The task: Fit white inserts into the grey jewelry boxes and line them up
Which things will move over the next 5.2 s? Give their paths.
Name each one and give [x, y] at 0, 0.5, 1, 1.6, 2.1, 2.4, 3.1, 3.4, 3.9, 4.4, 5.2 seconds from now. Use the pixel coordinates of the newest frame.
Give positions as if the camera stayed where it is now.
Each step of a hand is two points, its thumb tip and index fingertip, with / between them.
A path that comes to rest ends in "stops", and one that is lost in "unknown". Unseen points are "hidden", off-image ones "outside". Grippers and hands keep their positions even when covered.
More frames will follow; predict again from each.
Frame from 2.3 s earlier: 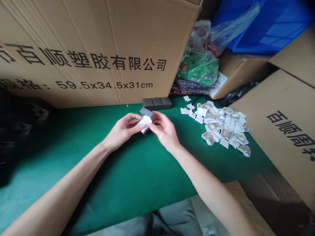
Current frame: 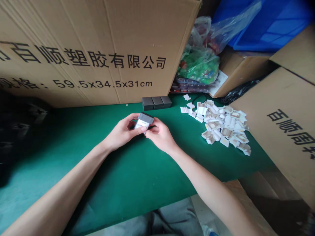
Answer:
left hand: [147, 129]/[146, 118] [147, 128]/[148, 121] [148, 128]/[146, 118] [144, 119]/[146, 115] [144, 121]/[145, 117] [144, 121]/[145, 117] [144, 121]/[144, 119] [144, 120]/[146, 118] [145, 121]/[146, 117] [146, 122]/[148, 117] [147, 126]/[148, 116]
right hand: [144, 131]/[144, 122] [146, 127]/[147, 116] [145, 127]/[144, 118] [146, 125]/[143, 117] [148, 123]/[149, 113] [148, 122]/[145, 118] [147, 123]/[144, 119] [147, 122]/[145, 119] [145, 123]/[144, 118] stops

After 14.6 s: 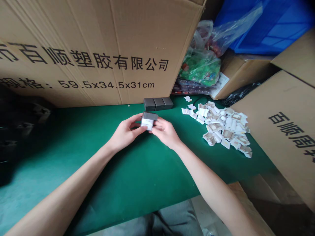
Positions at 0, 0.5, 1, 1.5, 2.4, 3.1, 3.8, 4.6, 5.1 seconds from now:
left hand: [149, 126]/[148, 116] [148, 125]/[148, 114] [149, 128]/[148, 115] [149, 126]/[147, 114] [146, 124]/[148, 117] [148, 125]/[149, 120] [147, 126]/[147, 123] [151, 132]/[149, 115] [152, 135]/[150, 118]
right hand: [149, 130]/[147, 116] [149, 130]/[147, 116] [151, 132]/[146, 118] [149, 127]/[146, 117] [150, 127]/[146, 120] [149, 125]/[146, 122] [148, 126]/[145, 123] [149, 124]/[148, 119] [161, 113]/[150, 119]

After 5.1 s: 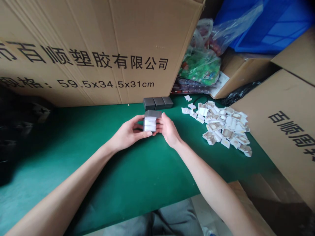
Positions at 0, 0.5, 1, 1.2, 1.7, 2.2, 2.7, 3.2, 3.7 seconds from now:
grey jewelry box with white lining: [152, 121] [154, 123] [152, 123] [150, 123] [148, 125] [148, 123] [144, 117] [141, 115] [141, 112]
left hand: [152, 134]/[150, 118] [153, 138]/[153, 124] [152, 135]/[153, 123] [150, 132]/[151, 123] [147, 122]/[149, 124] [145, 119]/[150, 119] [145, 122]/[139, 108] [143, 125]/[145, 124] [142, 128]/[146, 122]
right hand: [161, 113]/[150, 119] [161, 112]/[150, 119] [160, 114]/[152, 124] [157, 116]/[151, 124] [150, 123]/[148, 125] [151, 121]/[148, 120] [149, 125]/[146, 116] [154, 121]/[151, 115] [153, 121]/[152, 114]

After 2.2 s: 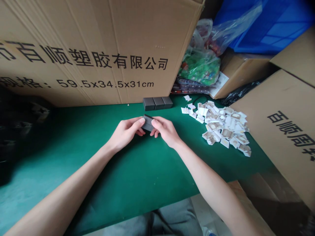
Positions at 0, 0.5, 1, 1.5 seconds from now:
grey jewelry box with white lining: [148, 123] [143, 117] [141, 115] [140, 112]
left hand: [145, 119]/[150, 119] [145, 122]/[138, 108] [143, 125]/[145, 124] [142, 128]/[146, 122]
right hand: [150, 121]/[147, 120] [148, 125]/[146, 116] [153, 121]/[151, 115] [153, 121]/[152, 114]

